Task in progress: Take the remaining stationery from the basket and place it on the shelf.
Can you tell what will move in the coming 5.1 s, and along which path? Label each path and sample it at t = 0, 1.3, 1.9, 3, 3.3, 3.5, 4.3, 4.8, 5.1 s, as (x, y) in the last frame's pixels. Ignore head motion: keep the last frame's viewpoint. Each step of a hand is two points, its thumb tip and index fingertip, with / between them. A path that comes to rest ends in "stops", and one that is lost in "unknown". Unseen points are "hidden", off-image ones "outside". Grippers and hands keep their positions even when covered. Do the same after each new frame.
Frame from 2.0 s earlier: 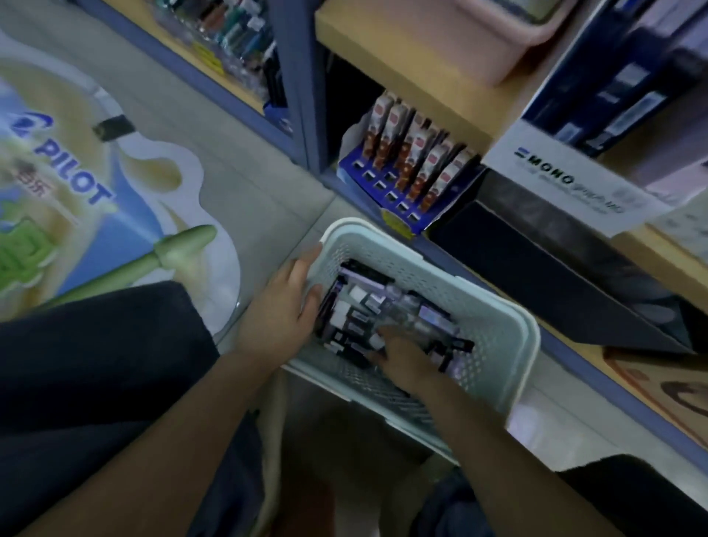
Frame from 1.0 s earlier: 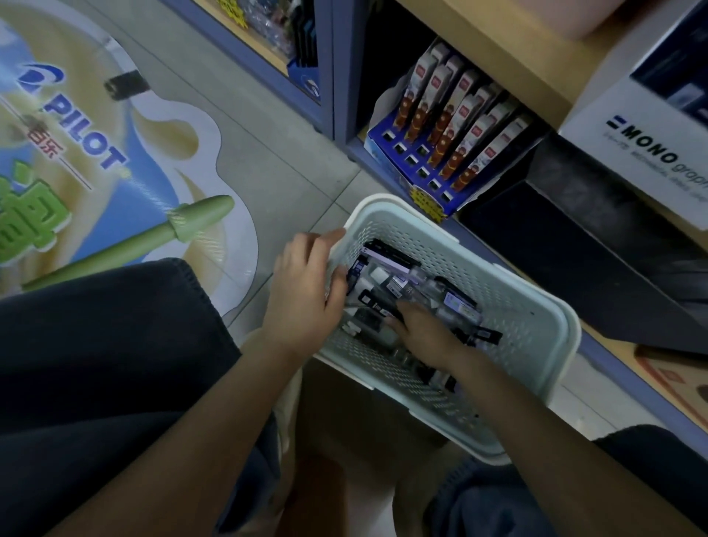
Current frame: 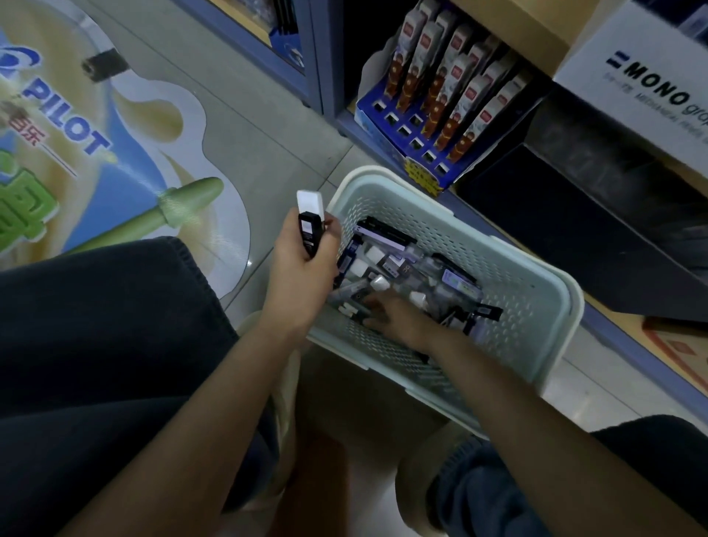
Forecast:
black lead case with blue-striped label: (311, 234) (312, 269) (597, 273) outside outside outside outside outside outside
white-capped lead case: (311, 210) (317, 255) (655, 252) outside outside outside outside outside outside
white-capped lead case: hidden (386, 277) outside outside outside outside hidden hidden hidden
white-capped lead case: hidden (364, 271) (664, 299) outside outside outside outside outside outside
left hand: (333, 219)/(335, 225) (336, 249)/(342, 263) (705, 257)/outside outside outside outside outside outside outside
right hand: (362, 320)/(360, 304) (377, 284)/(376, 291) outside/(679, 324) outside outside outside outside outside outside

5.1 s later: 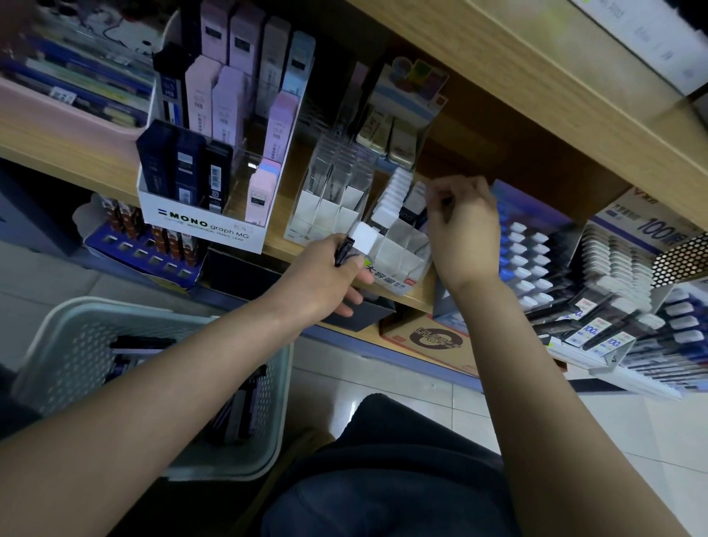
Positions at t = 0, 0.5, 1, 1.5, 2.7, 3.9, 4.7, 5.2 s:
black lead case with blue-striped label: (343, 251) (342, 249) (352, 240) (361, 243) (218, 188) (225, 187) stops
white-capped lead case: (361, 242) (393, 233) (430, 206) (419, 192) hidden hidden hidden hidden
left hand: (362, 248)/(372, 251) (365, 245)/(365, 249) (355, 244)/(349, 245) (354, 247)/(357, 243) (179, 250)/(191, 206) (106, 313)/(122, 291) (20, 370)/(45, 350) (19, 366)/(23, 350)
right hand: (434, 190)/(428, 188) (413, 209)/(410, 204) (444, 200)/(444, 190) (413, 195)/(400, 201) (207, 168)/(216, 151) (149, 291)/(141, 286) (170, 411)/(175, 393) (101, 379)/(108, 379)

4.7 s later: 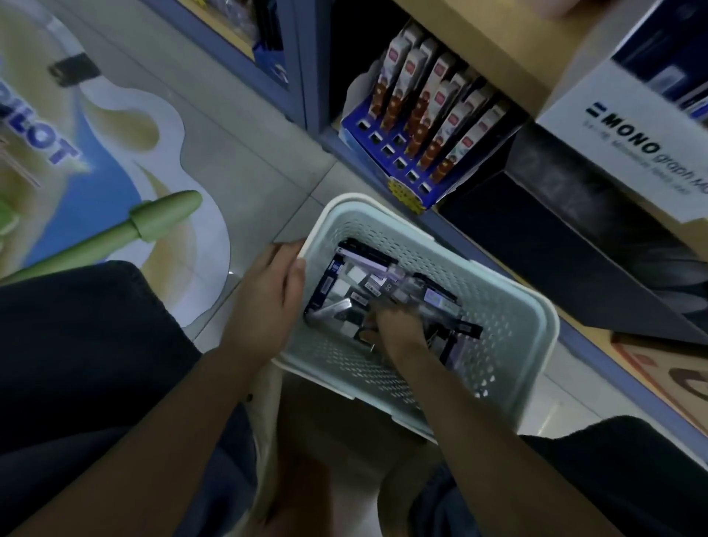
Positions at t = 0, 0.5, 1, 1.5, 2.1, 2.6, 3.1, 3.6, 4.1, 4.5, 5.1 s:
white-capped lead case: hidden (345, 284) (290, 208) (307, 224) (309, 226) (311, 269) (314, 290) (316, 289) (328, 294) (340, 297) (432, 308)
black lead case with barcode: hidden hidden hidden hidden hidden (359, 307) (338, 321) (330, 311) (338, 307) (349, 299) (443, 314)
lilac lead case: hidden hidden hidden (357, 259) (368, 261) (385, 286) (353, 297) (349, 348) (347, 350) (352, 346) (445, 374)
clear lead case: hidden hidden hidden hidden hidden (374, 269) (345, 274) (338, 281) (353, 289) (366, 295) (468, 306)
white-capped lead case: hidden hidden hidden hidden hidden hidden hidden hidden hidden (405, 316) (513, 308)
left hand: (299, 257)/(310, 239) (303, 255)/(306, 238) (293, 208)/(301, 206) (308, 223)/(308, 226) (308, 225)/(311, 226) (328, 261)/(331, 263) (337, 275)/(367, 296) (344, 281)/(354, 282) (356, 290)/(362, 300) (367, 310)/(368, 325) (477, 318)/(473, 331)
right hand: (367, 327)/(372, 310) (349, 288)/(354, 290) (359, 272)/(366, 260) (365, 249)/(365, 257) (376, 250)/(369, 256) (360, 272)/(350, 291) (342, 305)/(346, 268) (359, 330)/(346, 289) (386, 334)/(385, 293) (402, 315)/(399, 311) (518, 300)/(521, 289)

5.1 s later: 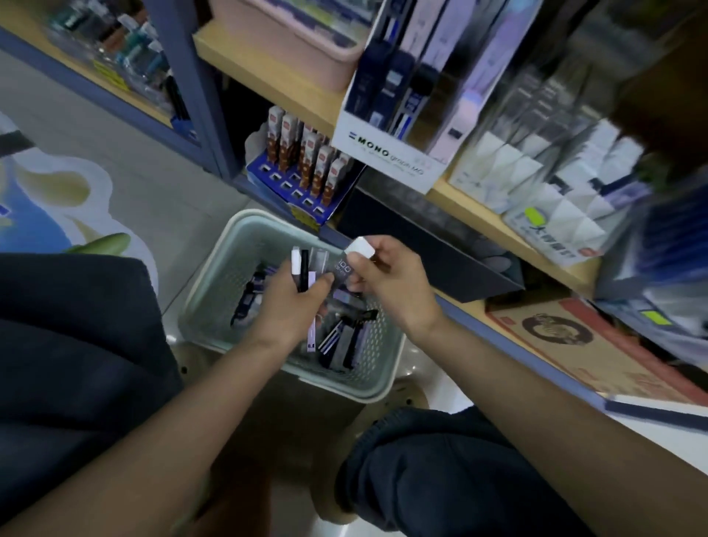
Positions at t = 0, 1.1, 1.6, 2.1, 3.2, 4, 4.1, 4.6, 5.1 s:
white-capped lead case: (295, 268) (527, 205) (525, 202) (505, 179) (449, 121) (441, 123) (435, 118) (423, 73) (404, 93)
black lead case with barcode: (304, 271) (532, 213) (530, 213) (511, 192) (458, 131) (455, 138) (452, 131) (441, 99) (418, 129)
lilac lead case: (312, 313) (493, 263) (497, 272) (479, 254) (444, 208) (462, 192) (462, 185) (529, 114) (515, 49)
clear lead case: (320, 264) (557, 217) (556, 216) (565, 203) (582, 133) (557, 123) hidden hidden hidden
white-capped lead case: (350, 261) (616, 174) (624, 164) hidden hidden hidden hidden hidden hidden
left hand: (328, 272)/(325, 279) (563, 226)/(563, 218) (561, 229)/(556, 230) (553, 206)/(546, 206) (481, 153)/(476, 141) (473, 145)/(495, 133) (471, 138)/(493, 123) (463, 89)/(490, 74) (435, 97)/(455, 98)
right hand: (351, 255)/(352, 248) (639, 169)/(637, 152) (625, 167)/(646, 146) (601, 160)/(579, 173) (604, 115)/(611, 110) (571, 131)/(573, 108) (575, 99)/(560, 100) (542, 127)/(534, 126) (561, 31)/(548, 9)

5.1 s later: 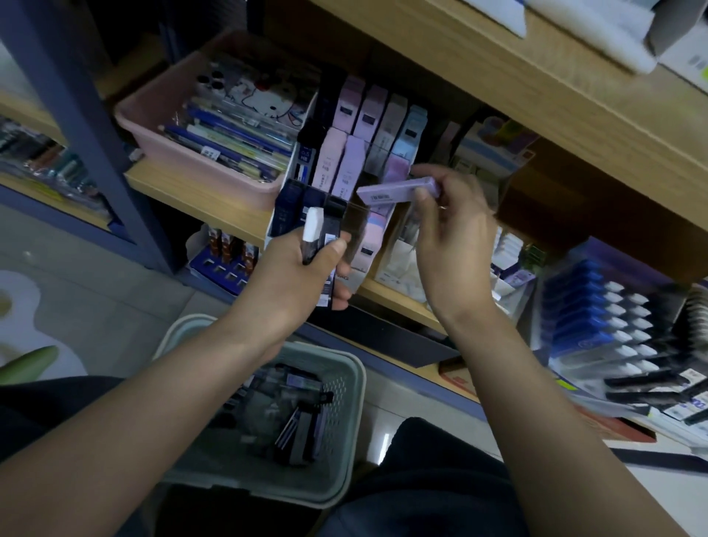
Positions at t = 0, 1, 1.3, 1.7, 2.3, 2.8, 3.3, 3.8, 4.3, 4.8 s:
white-capped lead case: (312, 234) (299, 234) (324, 244) (374, 253) (535, 254) (501, 270) hidden hidden hidden hidden
black lead case with barcode: (329, 260) (320, 266) (336, 277) (348, 313) (391, 269) (412, 275) (394, 295) (374, 270) (355, 225) (329, 232)
left hand: (339, 235)/(355, 235) (327, 234)/(340, 237) (346, 254)/(362, 264) (385, 282)/(395, 275) (404, 272)/(415, 272) (419, 285)/(430, 274) (409, 294)/(402, 268) (374, 278)/(381, 267) (296, 230)/(313, 197) (295, 227)/(313, 193)
right hand: (427, 183)/(416, 166) (400, 187)/(401, 171) (346, 219)/(336, 224) (376, 238)/(380, 236) (553, 247)/(556, 234) (504, 262)/(504, 256) (419, 291)/(408, 296) (362, 283)/(361, 257) (360, 215)/(358, 202) (332, 218)/(331, 203)

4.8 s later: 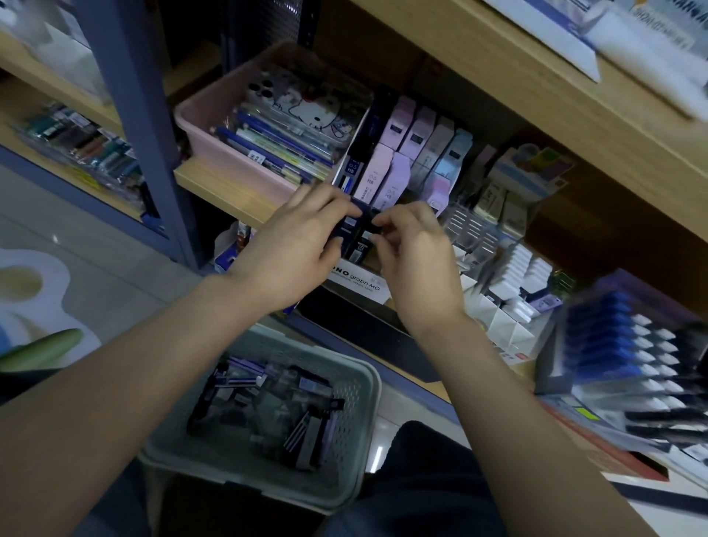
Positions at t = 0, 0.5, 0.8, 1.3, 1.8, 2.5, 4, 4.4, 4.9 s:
bunch of purple and black lead cases: hidden hidden hidden (239, 370) (232, 380) (219, 377) (150, 359) (153, 343) (169, 388)
bunch of white-capped lead cases: hidden hidden hidden hidden hidden hidden (211, 422) (225, 398) (234, 378)
left hand: (338, 236)/(357, 205) (304, 267)/(323, 238) (234, 347)/(241, 317) (180, 361)/(188, 352) (178, 363)/(188, 342) (210, 368)/(203, 352) (158, 362)/(160, 364) (171, 345)/(163, 349) (211, 375)/(220, 369)
right hand: (374, 230)/(373, 216) (363, 277)/(360, 241) (297, 392)/(280, 361) (243, 402)/(251, 362) (231, 395)/(250, 365) (214, 399)/(225, 383) (200, 434)/(218, 431) (215, 408)/(228, 400) (213, 386)/(228, 385)

